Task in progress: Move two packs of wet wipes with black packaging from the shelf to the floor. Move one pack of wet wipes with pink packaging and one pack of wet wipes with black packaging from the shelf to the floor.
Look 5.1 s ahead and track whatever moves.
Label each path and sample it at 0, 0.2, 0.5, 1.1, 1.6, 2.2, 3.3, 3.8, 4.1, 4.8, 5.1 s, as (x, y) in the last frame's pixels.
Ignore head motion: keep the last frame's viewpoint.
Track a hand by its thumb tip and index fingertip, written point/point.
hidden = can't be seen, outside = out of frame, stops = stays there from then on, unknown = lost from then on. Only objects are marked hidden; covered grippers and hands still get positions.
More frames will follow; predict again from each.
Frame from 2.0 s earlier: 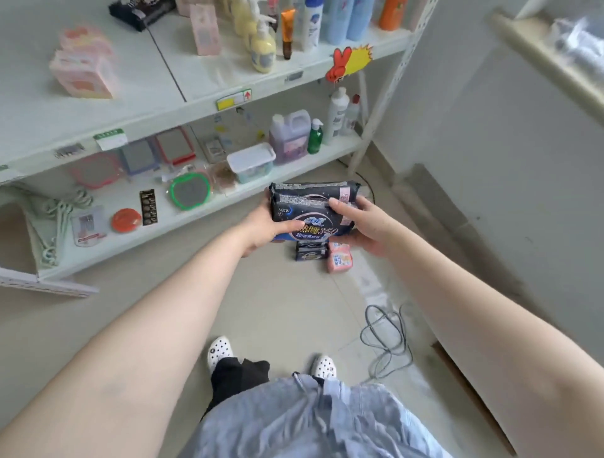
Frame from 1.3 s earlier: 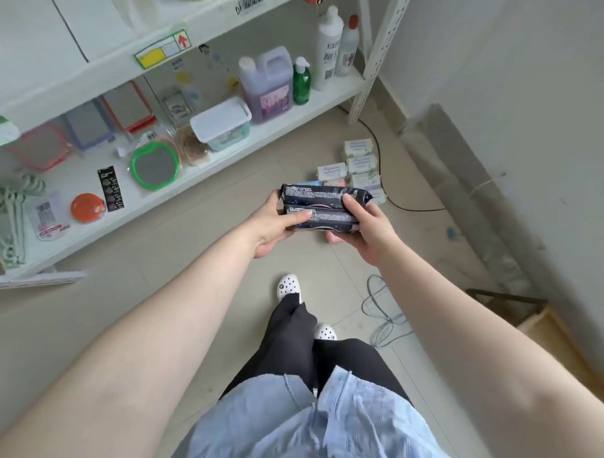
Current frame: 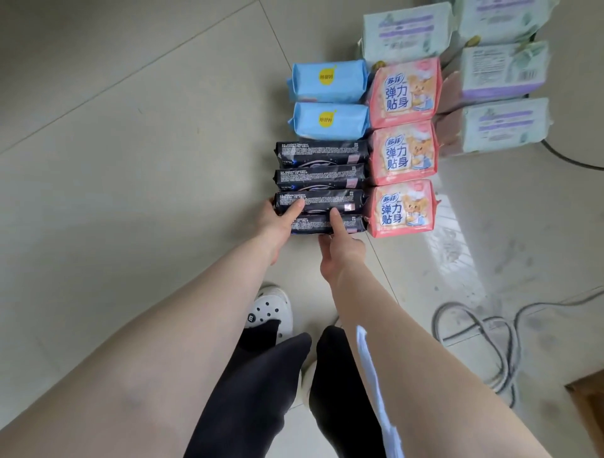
left hand: (304, 198)/(288, 199) (307, 203)/(292, 202) (303, 204)/(286, 204) (267, 261)/(231, 229) unknown
right hand: (328, 210)/(328, 227) (325, 208)/(323, 224) (328, 214)/(325, 231) (354, 254)/(376, 254) unknown

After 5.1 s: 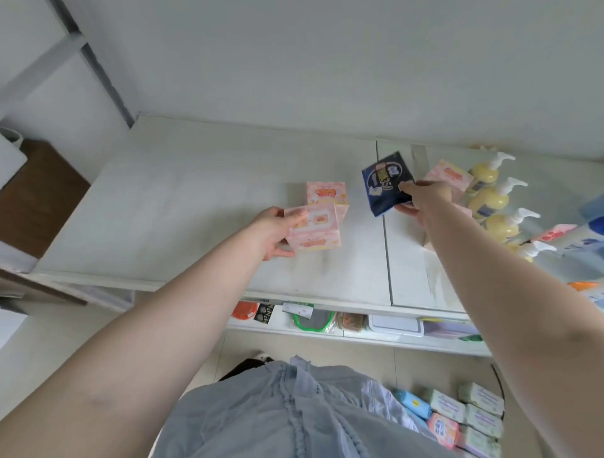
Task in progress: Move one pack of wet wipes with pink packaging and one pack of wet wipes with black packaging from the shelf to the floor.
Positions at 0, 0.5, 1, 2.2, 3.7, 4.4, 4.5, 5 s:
black wipe pack: (388, 183) (362, 215) (344, 397) outside outside stops
small pink wipe pack: (312, 227) (311, 279) (309, 449) outside (357, 442) stops
left hand: (308, 210)/(298, 217) (309, 265)/(302, 257) (307, 451)/(305, 396) outside (357, 436)/(352, 431) (356, 440)/(350, 427) (357, 439)/(350, 426) (357, 448)/(342, 429)
right hand: (397, 188)/(409, 187) (388, 227)/(391, 217) (382, 429)/(384, 422) outside outside outside outside outside

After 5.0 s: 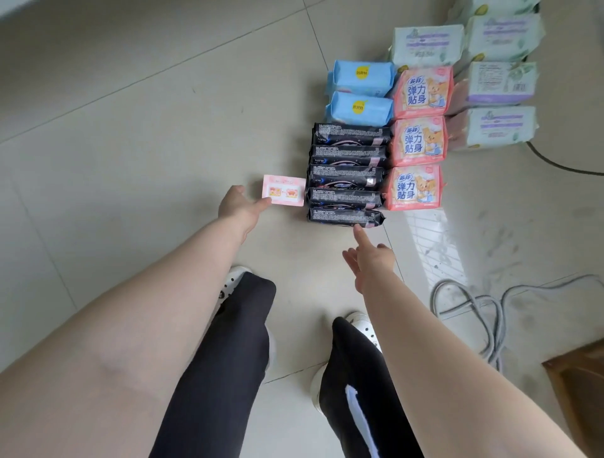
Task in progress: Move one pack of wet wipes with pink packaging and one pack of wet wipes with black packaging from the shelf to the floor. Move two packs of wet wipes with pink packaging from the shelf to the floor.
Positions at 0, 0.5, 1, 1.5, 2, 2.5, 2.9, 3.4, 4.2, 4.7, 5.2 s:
left hand: (268, 196)/(241, 185) (239, 284)/(228, 168) unknown
right hand: (354, 226)/(371, 242) (466, 269)/(523, 175) unknown

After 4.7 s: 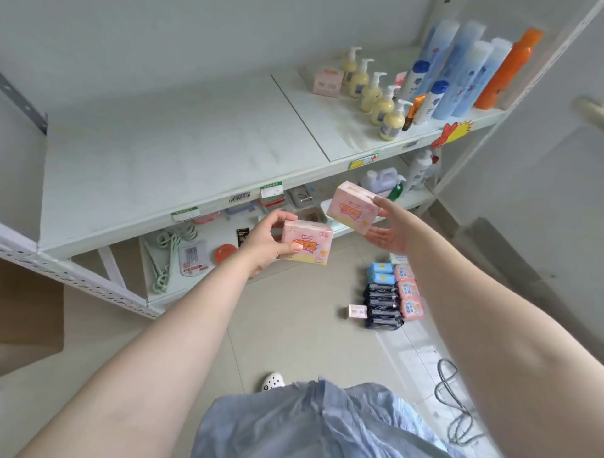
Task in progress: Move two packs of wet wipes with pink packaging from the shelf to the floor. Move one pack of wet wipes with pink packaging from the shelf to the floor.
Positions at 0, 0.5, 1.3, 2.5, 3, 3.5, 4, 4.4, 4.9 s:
small pink wipe pack: (307, 242) (377, 293) (418, 309) (367, 322) (357, 328) (358, 323) stops
small pink wipe pack: (354, 207) (460, 299) (434, 355) (369, 337) (359, 343) (359, 337) stops
left hand: (299, 250)/(297, 222) (377, 306)/(362, 279) (415, 320)/(399, 294) (364, 330)/(361, 320) (353, 335)/(347, 323) (353, 329)/(350, 324) (357, 328)/(347, 323) (374, 311)/(369, 299) (386, 287)/(379, 263)
right hand: (369, 200)/(367, 213) (480, 296)/(480, 305) (460, 356)/(445, 331) (377, 338)/(376, 326) (364, 342)/(369, 337) (360, 340)/(359, 342) (369, 337)/(368, 346) (401, 307)/(405, 304) (417, 274)/(410, 253)

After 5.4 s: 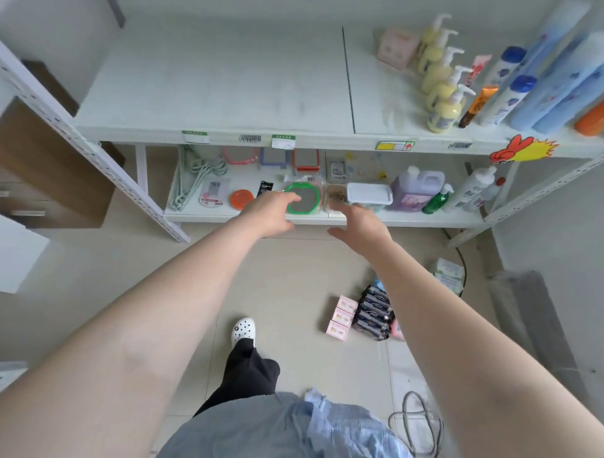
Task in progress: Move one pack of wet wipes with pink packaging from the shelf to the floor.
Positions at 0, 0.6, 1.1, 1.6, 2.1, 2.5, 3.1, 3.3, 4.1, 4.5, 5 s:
small pink wipe pack: (397, 47) (397, 47) (397, 47) (397, 47) (397, 47) (394, 45) (367, 19) (349, 39) (418, 214) (419, 359) (399, 368)
left hand: (290, 220)/(299, 192) (273, 111)/(283, 89) (323, 61)/(328, 46) (371, 26)/(367, 22) (386, 30)/(384, 31) (393, 22)/(386, 36) outside (333, 21)/(324, 23) (399, 207)/(401, 181) (403, 380)/(420, 339) (396, 361)/(386, 341)
right hand: (329, 230)/(333, 205) (319, 124)/(331, 106) (364, 73)/(378, 61) (401, 45)/(415, 51) (413, 36)/(412, 51) (411, 30)/(405, 44) (374, 7)/(378, 15) (355, 25)/(359, 32) (443, 220)/(437, 217) (444, 374)/(437, 372) (414, 378)/(420, 382)

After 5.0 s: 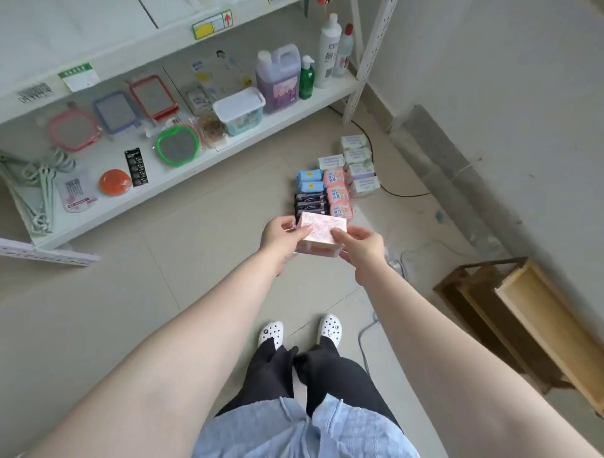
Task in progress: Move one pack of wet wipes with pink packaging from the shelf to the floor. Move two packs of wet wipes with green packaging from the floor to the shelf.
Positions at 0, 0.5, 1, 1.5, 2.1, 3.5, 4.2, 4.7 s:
small pink wipe pack: (321, 233) (309, 248) (292, 264) (291, 261) hidden hidden (317, 229) (317, 229)
pale green wipe pack: (361, 170) (361, 170) (361, 170) (361, 170) (361, 170) (361, 170) (361, 169) (375, 168)
left hand: (310, 226)/(299, 218) (303, 250)/(296, 245) (289, 265)/(284, 262) (287, 261)/(281, 260) (319, 237)/(317, 225) (416, 125)/(404, 127) (368, 177)/(363, 189) (374, 181)/(368, 184)
right hand: (330, 231)/(338, 231) (313, 246)/(316, 244) (297, 262)/(299, 262) (296, 257)/(302, 256) (345, 231)/(349, 224) (447, 101)/(449, 99) (366, 168)/(372, 168) (378, 166)/(382, 167)

